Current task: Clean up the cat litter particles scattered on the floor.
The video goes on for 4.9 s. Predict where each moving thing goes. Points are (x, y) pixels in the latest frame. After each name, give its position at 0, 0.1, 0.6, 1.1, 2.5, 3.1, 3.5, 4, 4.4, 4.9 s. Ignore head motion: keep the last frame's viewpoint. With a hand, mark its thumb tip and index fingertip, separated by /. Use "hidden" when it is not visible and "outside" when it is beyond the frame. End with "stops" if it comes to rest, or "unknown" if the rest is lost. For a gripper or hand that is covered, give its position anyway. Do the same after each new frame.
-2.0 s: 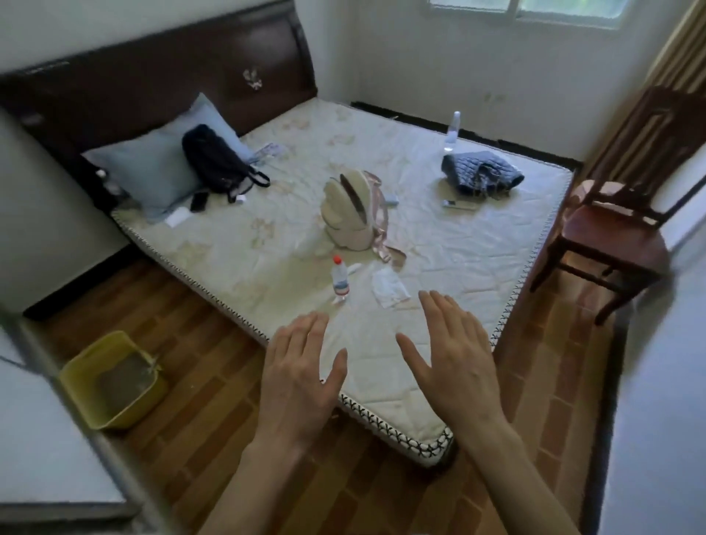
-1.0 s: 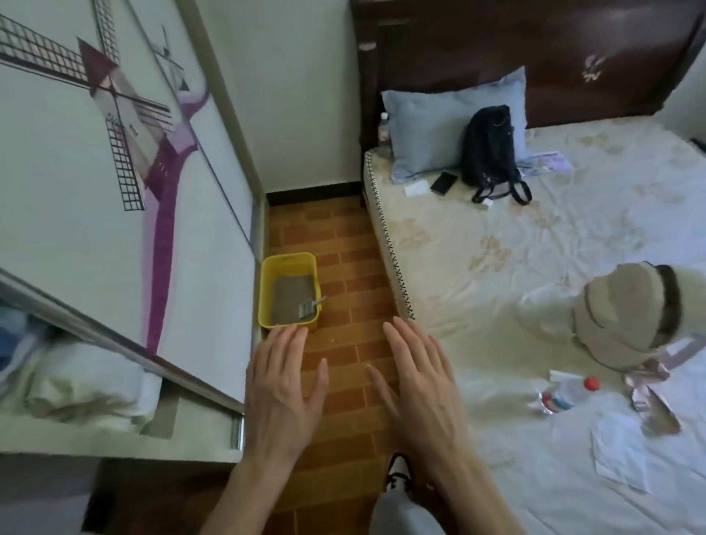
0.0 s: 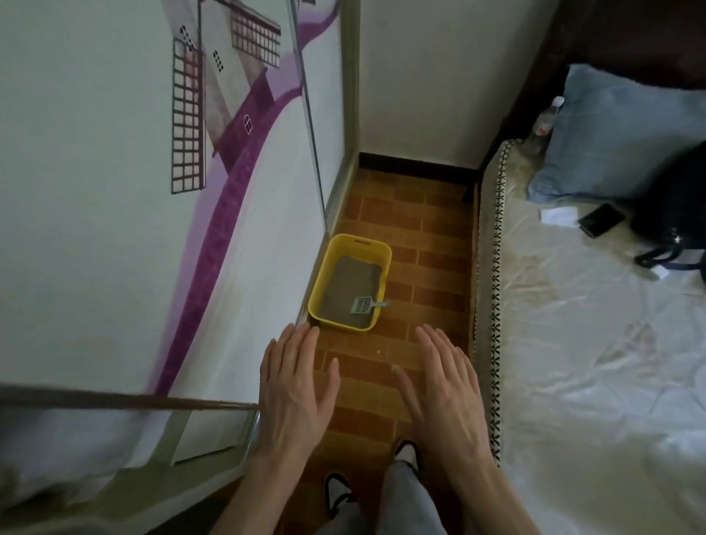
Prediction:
small bunch of grey cat litter granules: hidden hidden hidden hidden (364, 341) (364, 341) (364, 341) (362, 345) (355, 353) (346, 364)
left hand: (334, 364)/(316, 335) (337, 349)/(321, 324) (342, 337)/(331, 323) (341, 359)/(332, 349) (341, 353)/(335, 344) (342, 356)/(339, 348) (347, 353)/(345, 345) (347, 351)/(348, 345) (342, 351)/(357, 348) (344, 356)/(355, 351)
right hand: (398, 371)/(418, 334) (396, 355)/(415, 323) (380, 334)/(391, 314) (371, 353)/(378, 338) (376, 321)/(387, 318) (377, 329)/(380, 328) (363, 346)/(372, 342) (371, 346)/(370, 346) (349, 360)/(350, 359) (356, 360)/(359, 364)

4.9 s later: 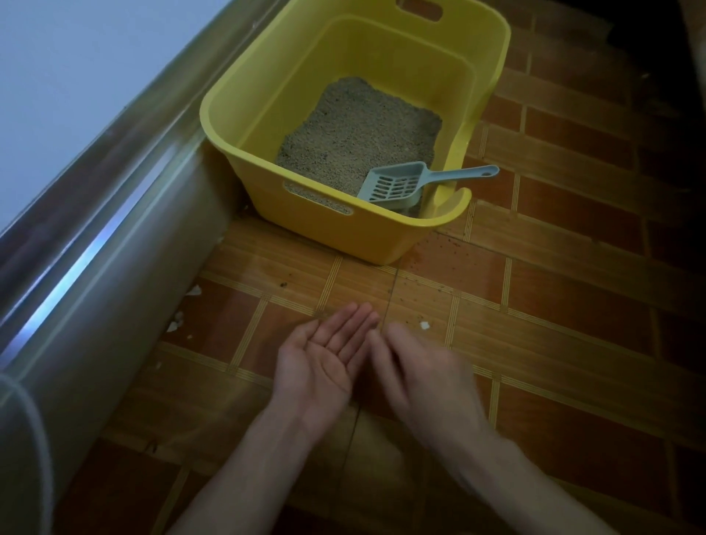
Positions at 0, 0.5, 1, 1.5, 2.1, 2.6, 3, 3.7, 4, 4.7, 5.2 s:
small bunch of grey cat litter granules: (334, 355) (323, 351) (321, 354) (320, 355) (357, 345) (388, 336) (382, 325) (406, 332) (408, 339) (407, 351) (401, 355)
left hand: (323, 321)/(362, 310) (307, 319)/(345, 305) (305, 321)/(344, 308) (303, 324)/(344, 309) (329, 333)/(370, 315) (350, 311)/(385, 295) (350, 303)/(387, 287) (365, 304)/(404, 288) (364, 308)/(405, 293) (372, 315)/(411, 303) (364, 318)/(402, 305)
right hand: (373, 339)/(380, 357) (391, 314)/(416, 304) (424, 326)/(415, 321) (365, 318)/(369, 331) (346, 345)/(352, 347) (459, 230)/(479, 238) (436, 231)/(439, 227) (454, 265)/(452, 272) (420, 301)/(424, 315) (476, 251)/(483, 263) (440, 287)/(436, 274)

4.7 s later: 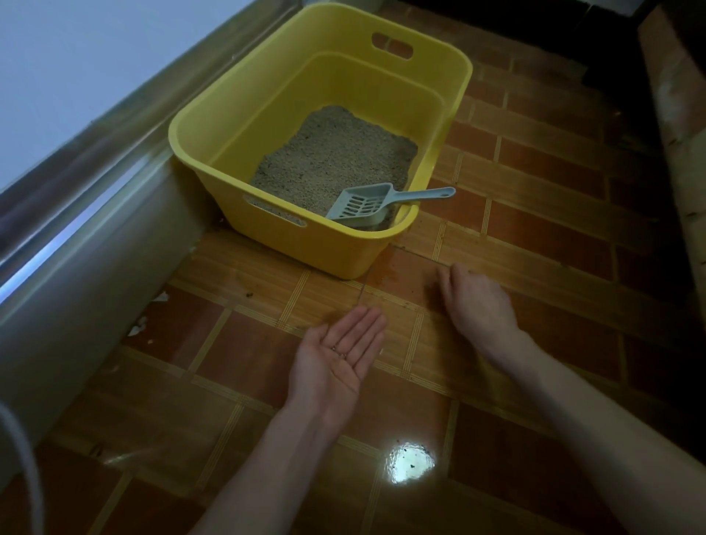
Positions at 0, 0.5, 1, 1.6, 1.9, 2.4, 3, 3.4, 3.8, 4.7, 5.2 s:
small bunch of grey cat litter granules: (340, 355) (334, 358) (333, 360) (329, 360) (326, 360) (308, 360) (299, 360) (292, 358) stops
left hand: (329, 326)/(369, 316) (321, 329)/(360, 317) (320, 332)/(357, 320) (313, 333)/(352, 321) (316, 333)/(355, 321) (296, 333)/(334, 320) (289, 332)/(325, 319) (280, 332)/(318, 316) stops
right hand: (439, 269)/(448, 282) (405, 303)/(402, 291) (412, 323)/(402, 309) (369, 323)/(377, 339) (334, 338)/(335, 330) (399, 264)/(409, 278) (351, 325)/(363, 297) (371, 327)/(360, 307) (389, 306)/(398, 320) (382, 315)/(401, 323) (352, 314)/(372, 306)

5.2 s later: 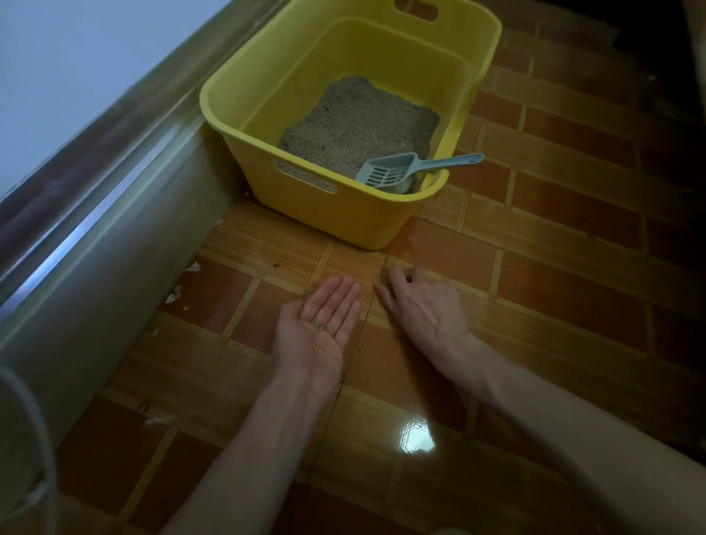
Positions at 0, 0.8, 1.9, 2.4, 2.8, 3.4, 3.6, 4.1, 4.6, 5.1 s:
small bunch of grey cat litter granules: (320, 325) (316, 327) (319, 309) (297, 184) hidden hidden hidden hidden hidden hidden
left hand: (305, 300)/(343, 285) (300, 302)/(338, 286) (298, 278)/(342, 269) (261, 105)/(363, 104) unknown
right hand: (378, 283)/(396, 276) (397, 286)/(389, 281) (423, 257)/(422, 282) (553, 91)/(541, 131) unknown

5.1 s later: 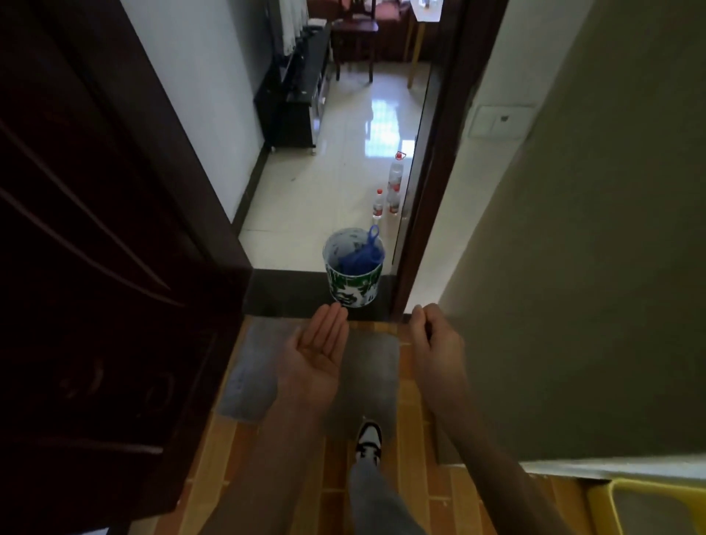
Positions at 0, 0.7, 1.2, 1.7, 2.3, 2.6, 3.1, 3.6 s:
small bunch of grey cat litter granules: (314, 352) (320, 219) (315, 188) (322, 188) hidden hidden hidden hidden
left hand: (306, 328)/(334, 312) (314, 202)/(335, 194) (314, 178)/(331, 173) (321, 179)/(335, 176) (327, 197)/(339, 201) (331, 202)/(341, 207) (340, 202)/(345, 204) (347, 212)/(351, 205)
right hand: (416, 314)/(409, 332) (379, 195)/(375, 206) (365, 172)/(362, 182) (358, 176)/(356, 180) (365, 204)/(363, 208) (367, 212)/(364, 217) (368, 209)/(366, 214) (366, 202)/(364, 208)

